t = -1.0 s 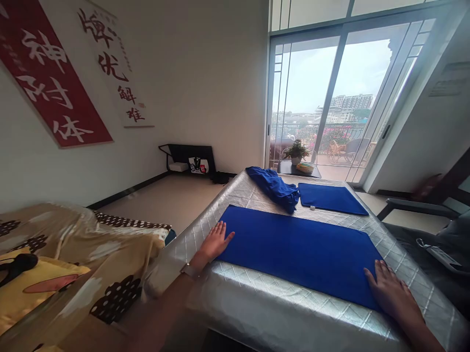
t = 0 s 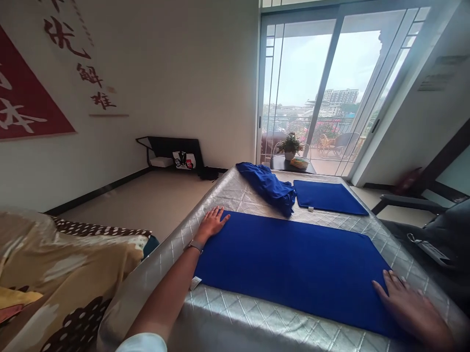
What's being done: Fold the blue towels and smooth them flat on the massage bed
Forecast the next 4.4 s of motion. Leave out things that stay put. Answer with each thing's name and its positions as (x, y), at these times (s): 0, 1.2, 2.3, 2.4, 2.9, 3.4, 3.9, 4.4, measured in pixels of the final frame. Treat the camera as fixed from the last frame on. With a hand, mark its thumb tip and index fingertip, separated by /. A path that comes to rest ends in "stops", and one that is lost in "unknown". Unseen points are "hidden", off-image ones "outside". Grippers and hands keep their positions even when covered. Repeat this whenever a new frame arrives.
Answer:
left hand: (228, 216)/(222, 208) (227, 216)/(222, 209) (240, 217)/(234, 210) (241, 218)/(235, 210) (241, 217)/(236, 210) (240, 217)/(236, 210) (236, 216)/(233, 209) (228, 215)/(225, 208)

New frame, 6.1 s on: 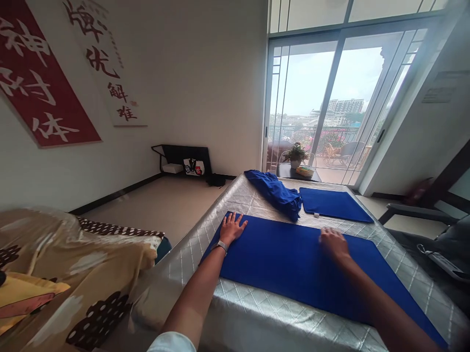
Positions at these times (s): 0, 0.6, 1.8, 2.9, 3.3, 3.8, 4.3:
left hand: (247, 221)/(242, 214) (247, 221)/(242, 214) (243, 221)/(238, 214) (243, 221)/(238, 214) (288, 233)/(284, 225) (245, 219)/(239, 213) (240, 218)/(235, 212)
right hand: (320, 234)/(318, 229) (354, 246)/(358, 239) (360, 247)/(365, 240) (355, 247)/(360, 240) stops

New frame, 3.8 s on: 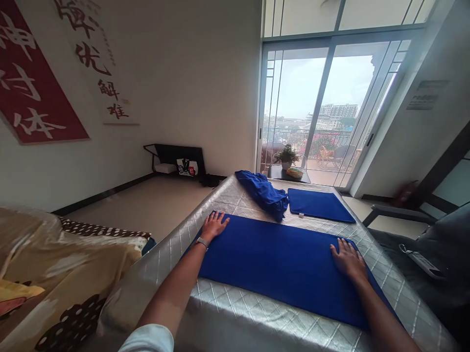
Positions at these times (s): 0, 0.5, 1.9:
left hand: (230, 219)/(225, 213) (226, 218)/(221, 212) (212, 241)/(209, 229)
right hand: (334, 246)/(340, 239) (337, 245)/(343, 238) (355, 275)/(361, 262)

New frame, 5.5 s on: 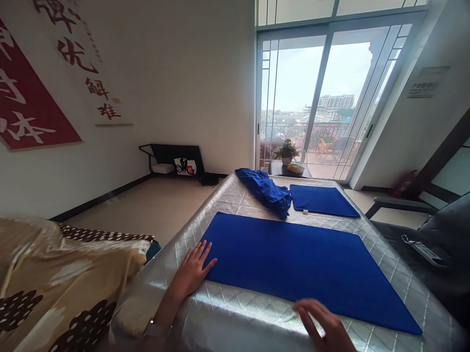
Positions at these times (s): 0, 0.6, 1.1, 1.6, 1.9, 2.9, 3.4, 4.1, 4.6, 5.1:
left hand: (215, 262)/(211, 244) (287, 270)/(288, 250) (216, 253)/(213, 238) (217, 255)/(214, 238) (217, 254)/(214, 238) (272, 231)/(269, 222) (228, 220)/(225, 214) stops

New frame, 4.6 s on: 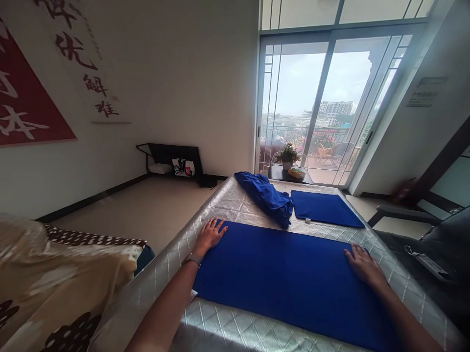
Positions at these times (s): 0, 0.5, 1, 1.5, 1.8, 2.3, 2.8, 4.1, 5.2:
left hand: (227, 228)/(224, 219) (227, 228)/(224, 219) (226, 228)/(224, 220) (226, 227)/(224, 220) (226, 227)/(224, 219) (226, 227)/(224, 219) (247, 226)/(247, 218) (230, 228)/(225, 219) (230, 225)/(224, 218)
right hand: (345, 252)/(351, 244) (337, 246)/(341, 240) (304, 249)/(307, 237) (358, 254)/(368, 254) (281, 246)/(284, 234) (346, 253)/(353, 245) (351, 252)/(357, 245) (295, 242)/(295, 233) (349, 253)/(354, 244)

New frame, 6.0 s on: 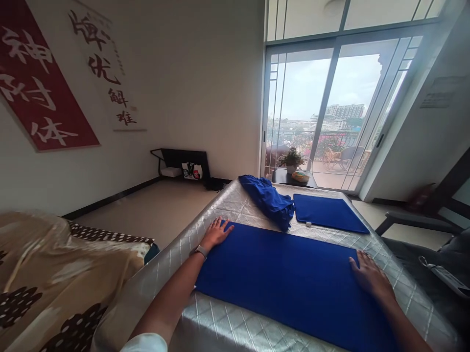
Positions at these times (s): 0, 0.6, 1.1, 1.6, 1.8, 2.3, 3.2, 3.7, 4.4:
right hand: (352, 259)/(359, 251) (293, 245)/(295, 236) (332, 255)/(338, 245) (352, 257)/(359, 250) (351, 256)/(358, 250) (351, 256)/(358, 250) (296, 247)/(298, 237) (337, 256)/(345, 247) (349, 257)/(355, 250)

